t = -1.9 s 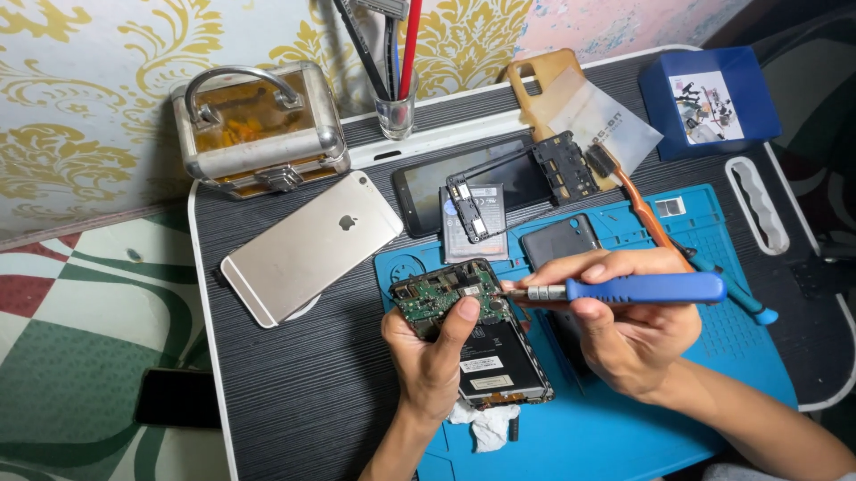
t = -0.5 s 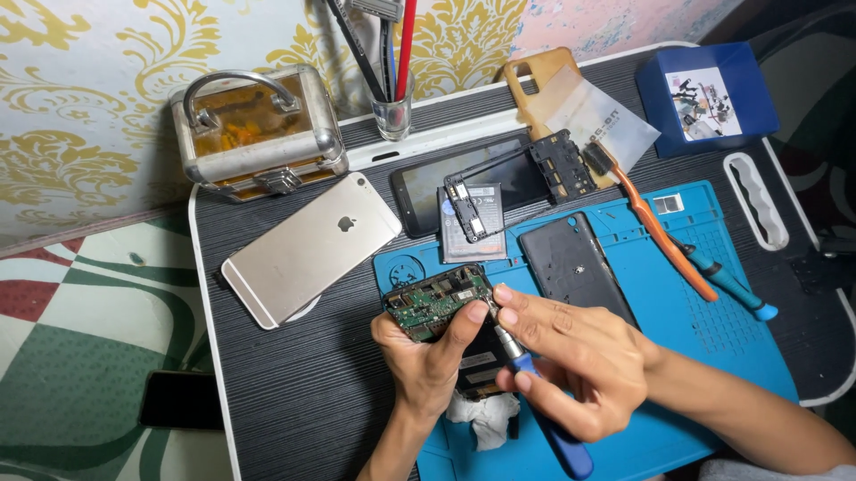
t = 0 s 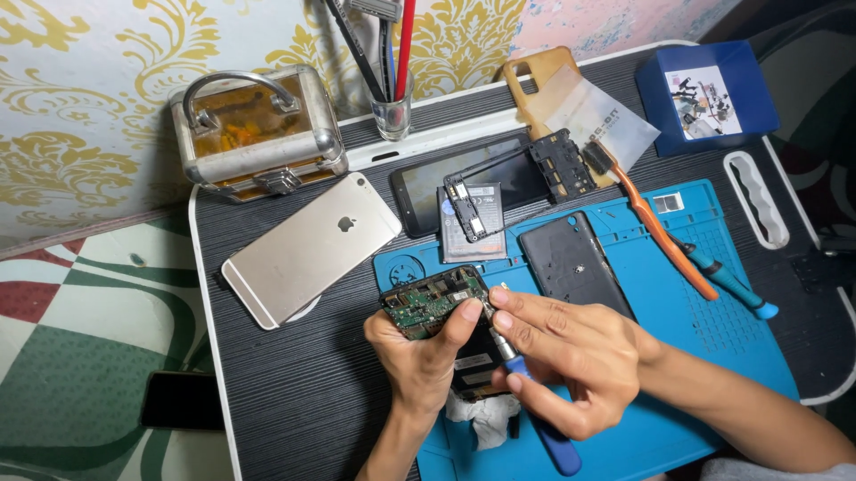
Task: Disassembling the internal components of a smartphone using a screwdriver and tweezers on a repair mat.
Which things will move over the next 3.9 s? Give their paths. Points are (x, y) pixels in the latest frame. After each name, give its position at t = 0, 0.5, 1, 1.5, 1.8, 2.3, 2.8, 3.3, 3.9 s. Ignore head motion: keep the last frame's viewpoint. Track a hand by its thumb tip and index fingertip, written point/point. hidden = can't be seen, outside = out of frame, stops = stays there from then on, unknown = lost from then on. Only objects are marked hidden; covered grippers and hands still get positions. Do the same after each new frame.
blue-handled screwdriver: (530, 391) (584, 375) (579, 350) (578, 350) (577, 352) (567, 364) (573, 363) (575, 338) (562, 320)
left hand: (474, 300)/(463, 302) (474, 296)/(465, 308) (474, 288)/(462, 318) (478, 290)/(463, 326) (478, 290)/(460, 330) (477, 291)/(456, 326) (476, 293)/(457, 323) (479, 293)/(462, 313) (471, 289)/(457, 309)
right hand: (513, 370)/(511, 323) (543, 359)/(564, 348) (538, 344)/(556, 332) (539, 344)/(554, 334) (536, 342)/(553, 332) (537, 341)/(514, 316) (534, 351)/(512, 304) (556, 345)/(539, 310) (548, 339)/(541, 270)

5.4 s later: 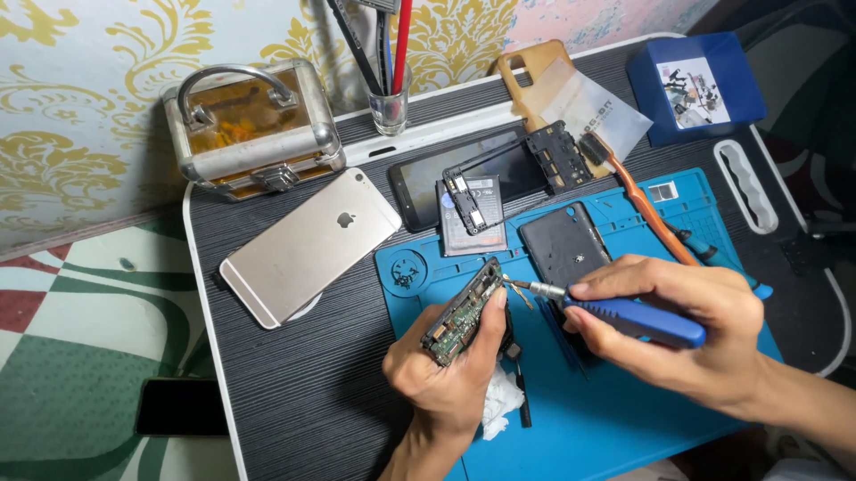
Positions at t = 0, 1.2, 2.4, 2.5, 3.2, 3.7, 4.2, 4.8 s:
opened smartphone with exposed green circuit board: (471, 322) (469, 346) (460, 342) (458, 342) (460, 341) (466, 349) (457, 349) (462, 372)
blue-handled screwdriver: (609, 310) (594, 329) (586, 325) (584, 325) (585, 327) (585, 338) (569, 334) (583, 347)
left hand: (499, 290)/(479, 303) (501, 318)/(460, 312) (484, 316)/(446, 318) (484, 316)/(445, 312) (485, 314)/(446, 310) (497, 322)/(454, 320) (481, 323)/(436, 344) (496, 337)/(457, 335)
right hand: (570, 325)/(580, 295) (563, 339)/(545, 301) (561, 334)/(545, 295) (560, 334)/(546, 294) (559, 337)/(547, 297) (574, 343)/(558, 310) (558, 358)/(538, 319) (554, 355)/(516, 336)

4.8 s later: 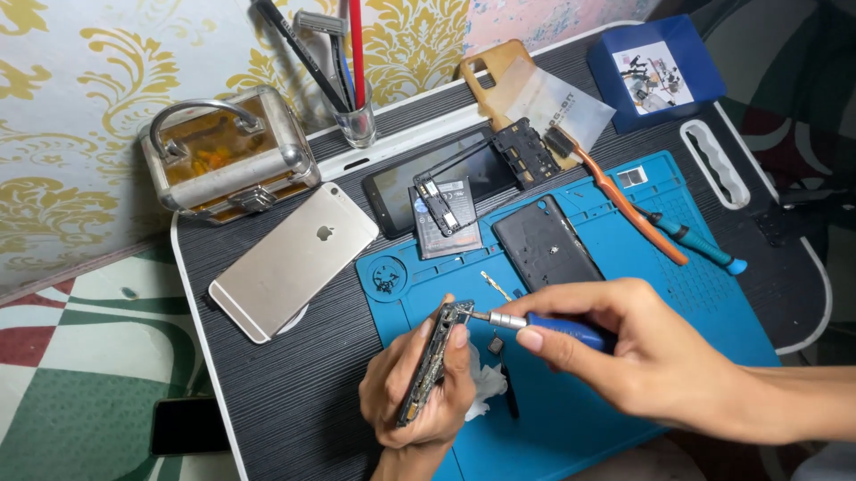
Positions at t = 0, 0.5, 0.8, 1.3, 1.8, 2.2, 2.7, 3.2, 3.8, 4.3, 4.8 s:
opened smartphone with exposed green circuit board: (433, 362) (424, 362) (414, 353) (419, 355) (420, 335) (436, 331) (455, 312) (518, 325) (508, 322) (441, 267) (419, 266)
blue-handled screwdriver: (548, 329) (528, 317) (511, 315) (512, 321) (508, 307) (541, 283) (558, 297) (604, 254) (535, 216) (535, 227) (493, 339)
left hand: (464, 326)/(426, 327) (445, 329)/(410, 330) (430, 324)/(393, 324) (431, 328)/(396, 330) (424, 312)/(396, 306) (430, 293)/(433, 286) (400, 306)/(403, 238) (407, 300)/(482, 255) (431, 314)/(514, 275) (409, 318)/(471, 258) (373, 281)/(445, 233)
right hand: (520, 338)/(488, 325) (495, 326)/(466, 316) (483, 325)/(449, 297) (502, 319)/(467, 292) (514, 303)/(468, 281) (537, 283)/(502, 238) (517, 324)/(529, 312) (565, 291)/(562, 271) (501, 266)/(506, 237) (479, 252)/(522, 215) (481, 333)/(454, 279)

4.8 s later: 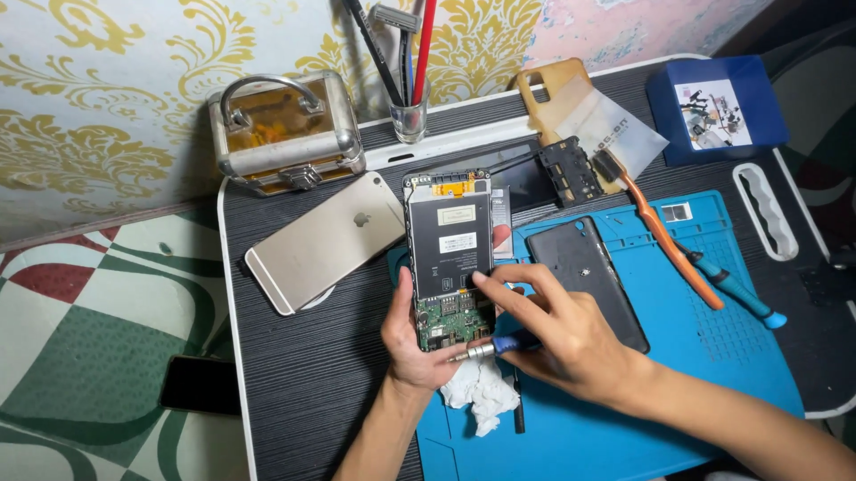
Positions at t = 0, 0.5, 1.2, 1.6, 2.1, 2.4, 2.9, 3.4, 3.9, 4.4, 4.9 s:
blue-handled screwdriver: (512, 343) (518, 342) (523, 334) (571, 271) (545, 279) (535, 307) (522, 325) (504, 351) (495, 360) stops
left hand: (405, 267)/(481, 232) (413, 265)/(487, 228) (417, 265)/(493, 230) (399, 258)/(470, 221) (402, 251)/(457, 215) (405, 261)/(446, 216) (404, 261)/(444, 215) (415, 272)/(473, 229) (417, 271)/(469, 227) (419, 272)/(472, 226) (419, 273)/(474, 232)
right hand: (500, 336)/(484, 278) (502, 341)/(489, 294) (501, 349)/(490, 296) (530, 305)/(528, 255) (508, 323)/(510, 274) (484, 336)/(503, 306) (482, 328)/(491, 311) (502, 331)/(477, 317) (496, 337)/(475, 322) (508, 334)/(480, 324) (504, 342)/(478, 326)

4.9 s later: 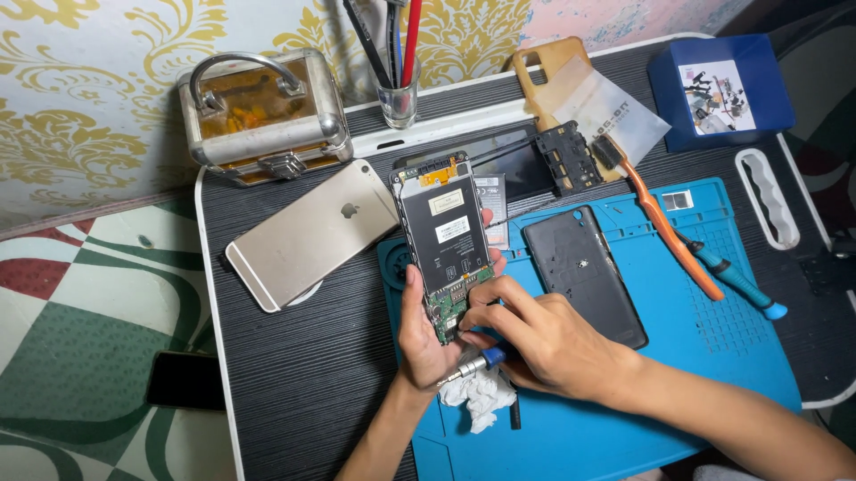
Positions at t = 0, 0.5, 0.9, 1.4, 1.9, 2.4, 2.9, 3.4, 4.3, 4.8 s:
opened smartphone with exposed green circuit board: (448, 247) (448, 248) (447, 247) (454, 249) (456, 252) (452, 252) (421, 270) (418, 311) (424, 318) (415, 303)
blue-handled screwdriver: (494, 355) (502, 358) (494, 352) (490, 363) (494, 364) (491, 364) (526, 333) (532, 307) (552, 331) (558, 285)
left hand: (411, 268)/(469, 223) (409, 266)/(470, 224) (410, 267)/(462, 219) (422, 267)/(476, 228) (422, 268)/(477, 225) (416, 267)/(474, 223) (460, 297)/(435, 230) (483, 319)/(435, 241) (526, 322)/(476, 219) (507, 306)/(453, 226)
right hand: (500, 338)/(473, 323) (499, 340)/(468, 314) (494, 328)/(471, 317) (490, 339)/(476, 317) (494, 334)/(482, 318) (493, 345)/(469, 325) (494, 337)/(489, 328) (524, 311)/(509, 294) (553, 342)/(530, 297) (507, 297)/(511, 266)

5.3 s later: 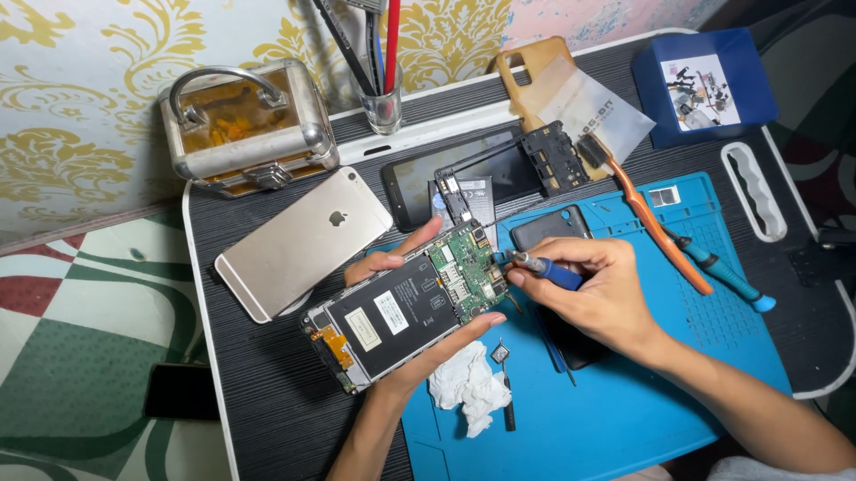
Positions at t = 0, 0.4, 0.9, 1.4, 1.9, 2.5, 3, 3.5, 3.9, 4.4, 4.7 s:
blue-handled screwdriver: (551, 271) (551, 286) (551, 287) (548, 292) (536, 290) (549, 285) (556, 286) (556, 292) (548, 291) (532, 307) (524, 311)
left hand: (500, 315)/(414, 236) (495, 324)/(408, 263) (495, 334)/(426, 247) (498, 335)/(430, 258) (495, 320)/(431, 252) (499, 329)/(430, 262) (501, 334)/(435, 261) (501, 338)/(436, 263) (502, 334)/(438, 261) (499, 326)/(436, 260) (505, 322)/(440, 249)
right hand: (513, 278)/(514, 270) (509, 290)/(514, 285) (505, 300)/(517, 296) (519, 303)/(510, 295) (501, 306)/(505, 286) (515, 300)/(513, 292) (522, 307)/(521, 296) (521, 312)/(521, 304) (511, 318)/(515, 301) (526, 321)/(510, 291) (513, 327)/(517, 291)

